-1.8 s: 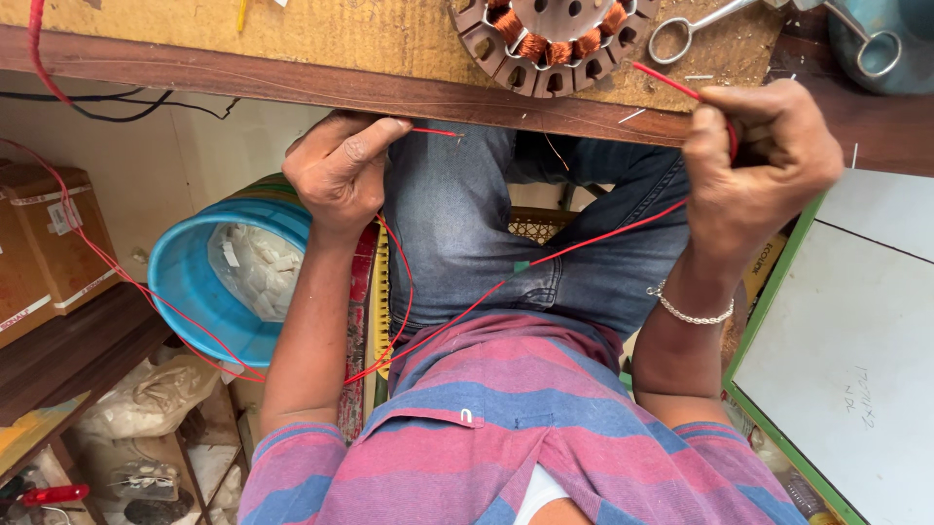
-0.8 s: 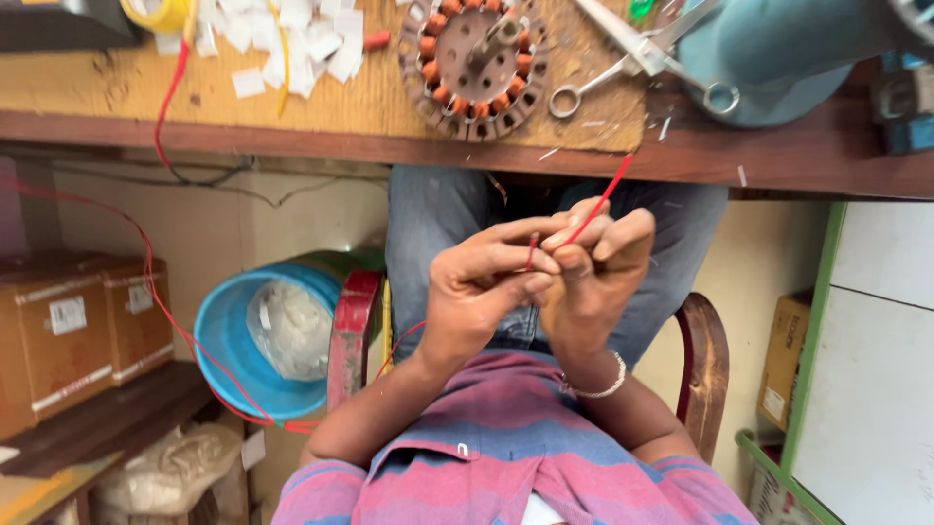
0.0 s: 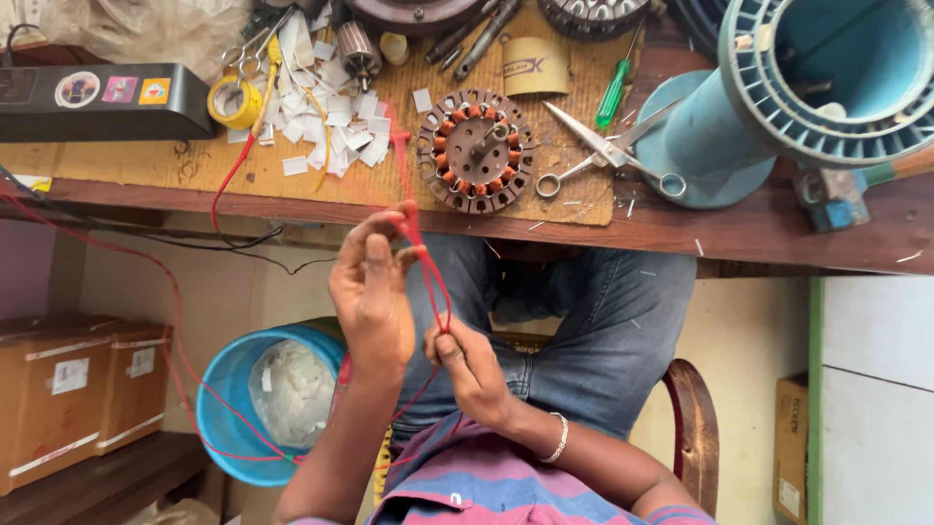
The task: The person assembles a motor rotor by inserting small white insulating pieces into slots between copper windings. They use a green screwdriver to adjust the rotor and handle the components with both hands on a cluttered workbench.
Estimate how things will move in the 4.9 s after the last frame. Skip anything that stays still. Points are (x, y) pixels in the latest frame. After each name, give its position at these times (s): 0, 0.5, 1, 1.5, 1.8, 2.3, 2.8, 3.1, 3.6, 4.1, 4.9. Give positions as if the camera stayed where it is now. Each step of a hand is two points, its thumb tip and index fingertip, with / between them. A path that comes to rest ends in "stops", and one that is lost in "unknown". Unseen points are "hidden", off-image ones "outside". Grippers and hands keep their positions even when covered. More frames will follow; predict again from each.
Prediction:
red test lead with probe: (413, 233) (95, 206) (14, 171) outside hidden hidden hidden hidden hidden hidden hidden
red test lead with probe: (419, 238) (104, 207) (23, 171) outside hidden hidden hidden hidden hidden hidden hidden
left hand: (378, 244)/(390, 222) (395, 364)/(418, 358) (399, 453)/(426, 435) (278, 448)/(246, 417) (224, 384)/(192, 363) (166, 259)/(143, 238) (166, 289)/(146, 275) (394, 342)/(391, 333) (427, 254)/(425, 233) (455, 228)/(495, 214) (459, 169)/(460, 156)
right hand: (435, 335)/(429, 352) (164, 285)/(139, 278) (93, 265)/(39, 241) outside outside (442, 231)/(407, 211) (677, 246)/(667, 239) (621, 253)/(614, 251) (589, 293)/(581, 290) (585, 300)/(578, 297) (574, 306)/(566, 298)

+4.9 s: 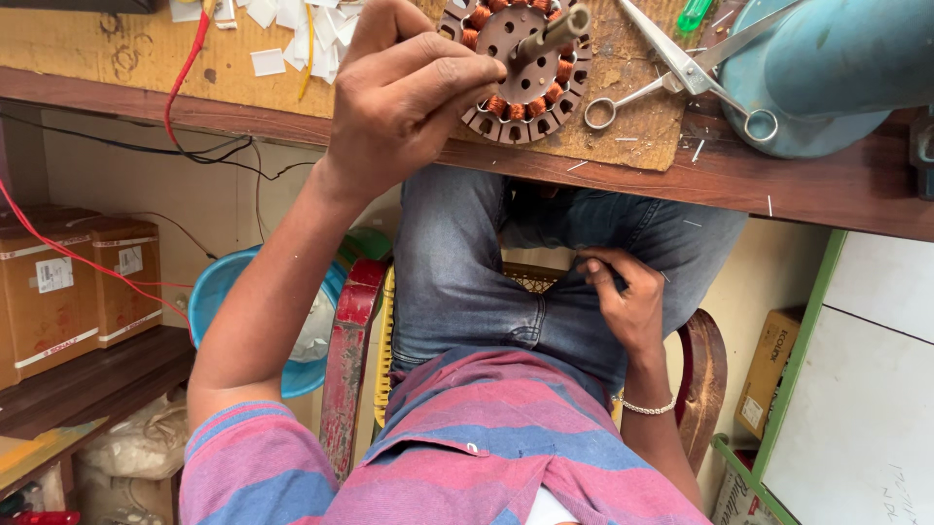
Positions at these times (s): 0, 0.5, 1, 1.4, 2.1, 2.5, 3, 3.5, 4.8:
motor rotor with copper windings and shaft: (518, 61) (483, 78) (400, 99) (333, 100) (345, 85) (335, 90) (306, 103) (310, 105) (332, 101)
green screwdriver: (695, 15) (695, 15) (675, 6) outside (585, 76) (571, 89) (566, 112) (550, 115) (580, 100)
left hand: (490, 89)/(496, 71) (477, 79)/(474, 64) (458, 132)/(458, 118) (426, 121)/(417, 118) (428, 104)/(427, 109) (427, 101)/(427, 102) (409, 86)/(414, 87) (411, 79)/(419, 82) (398, 33)/(423, 29)
right hand: (592, 259)/(584, 249) (670, 209)/(661, 208) (719, 3)/outside (763, 22)/outside (541, 93)/(672, 29) (532, 110)/(654, 41) (530, 126)/(666, 64) (514, 122)/(628, 67) (537, 122)/(612, 34)

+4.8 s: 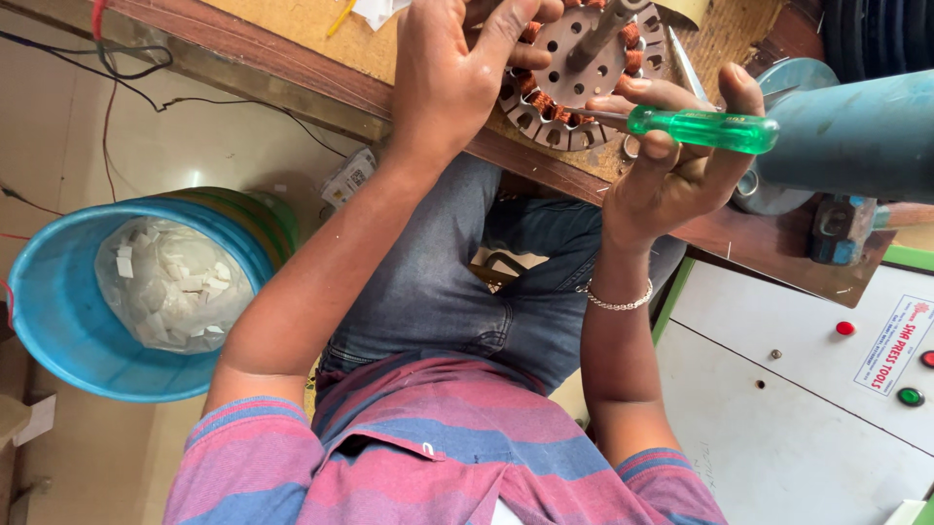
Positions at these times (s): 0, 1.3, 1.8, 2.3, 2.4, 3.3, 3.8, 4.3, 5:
green screwdriver: (686, 127) (677, 107) (690, 98) (691, 96) (689, 97) (705, 93) (684, 107) (650, 112) (689, 119)
left hand: outside (531, 10)/(540, 26) (538, 8)/(537, 26) (538, 11)/(540, 29) (537, 13)/(540, 31) (537, 22)/(540, 40) (535, 30)/(541, 59) stops
right hand: (662, 139)/(742, 77) (631, 109)/(707, 58) (644, 101)/(718, 44) (637, 108)/(709, 50) (637, 106)/(710, 49) (656, 103)/(728, 49) (628, 108)/(698, 61) (582, 108)/(641, 70) (638, 119)/(729, 80)

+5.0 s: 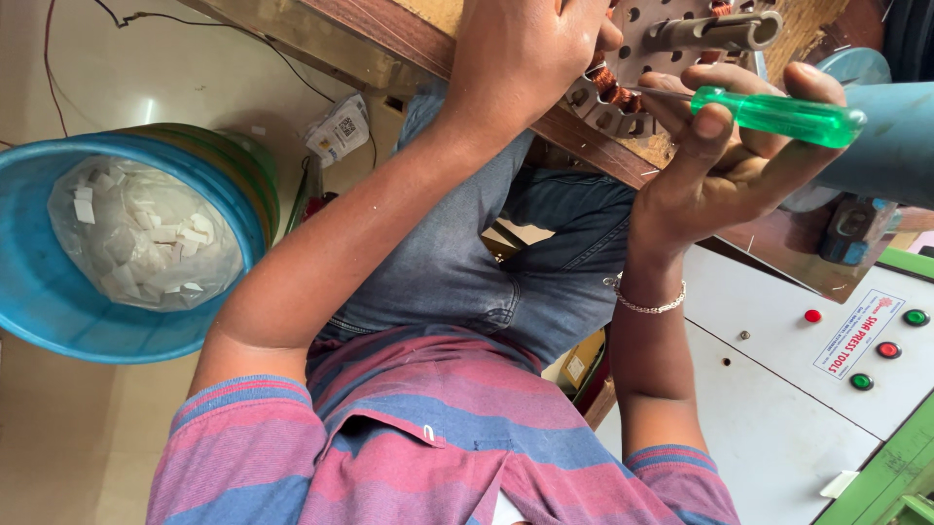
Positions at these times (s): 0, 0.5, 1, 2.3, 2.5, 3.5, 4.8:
motor rotor with copper windings and shaft: (657, 47) (652, 41) (653, 44) (624, 27) (618, 23) (666, 23) (692, 40)
green screwdriver: (752, 112) (735, 111) (739, 118) (752, 27) (693, 8) stops
right hand: (723, 108)/(824, 76) (694, 100)/(785, 70) (694, 99)/(792, 71) (767, 71)/(800, 57) (764, 126)/(802, 89) (703, 92)/(765, 60) (590, 129)/(763, 50)

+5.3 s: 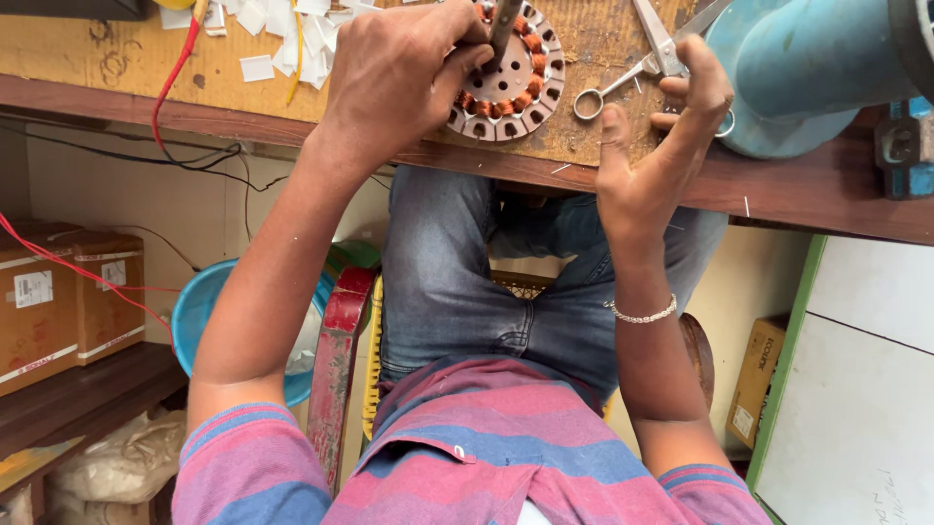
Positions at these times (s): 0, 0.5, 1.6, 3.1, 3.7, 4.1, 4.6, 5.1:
motor rotor with copper windings and shaft: (501, 70) (492, 61) (499, 81) (406, 22) (567, 154) (576, 94) (560, 100) (546, 104)
left hand: (480, 50)/(467, 46) (466, 29)/(468, 14) (483, 79)/(519, 68) (349, 33)/outside (525, 147)/(549, 125) (528, 102)/(558, 75) (339, 94)/(344, 84) outside
right hand: (605, 103)/(683, 58) (621, 106)/(629, 87) (618, 106)/(629, 79) (585, 92)/(608, 53) (507, 306)/(620, 146) (514, 210)/(644, 13) (529, 211)/(622, 40) (653, 120)/(743, 60)

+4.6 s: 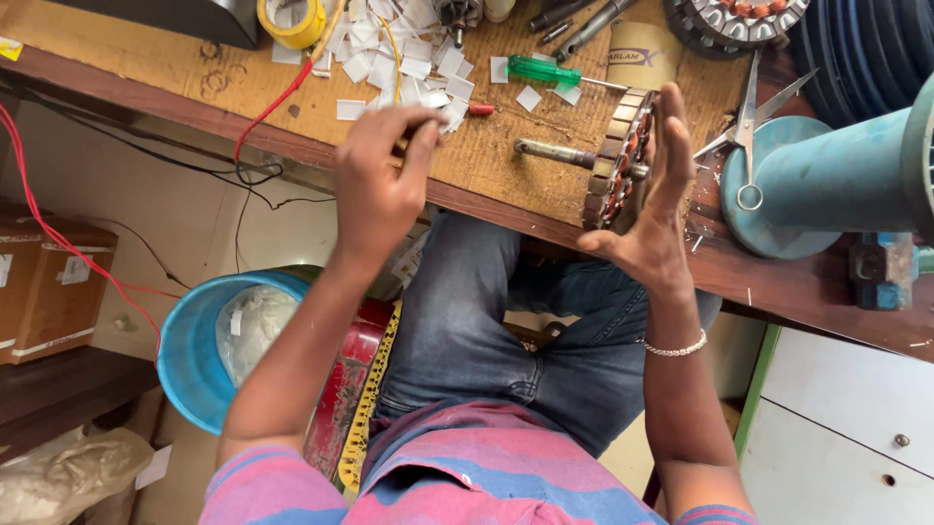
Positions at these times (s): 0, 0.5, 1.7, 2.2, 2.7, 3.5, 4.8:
motor rotor with copper windings and shaft: (616, 162) (604, 163) (604, 163) (604, 163) (596, 159) (606, 163) (628, 173)
small white insulating piece: hidden hidden (527, 318) (591, 281) (591, 178) (606, 182) hidden
left hand: (435, 124)/(441, 117) (503, 56)/(507, 28) (532, 328)/(509, 327) (564, 283)/(553, 275) (581, 228)/(562, 161) (587, 234)/(566, 159) (571, 227)/(563, 176)
right hand: (576, 249)/(680, 124) (696, 189)/(768, 155) (527, 338)/(535, 319) (596, 285)/(611, 289) (592, 185)/(605, 186) (608, 182)/(629, 174) (632, 205)/(633, 196)

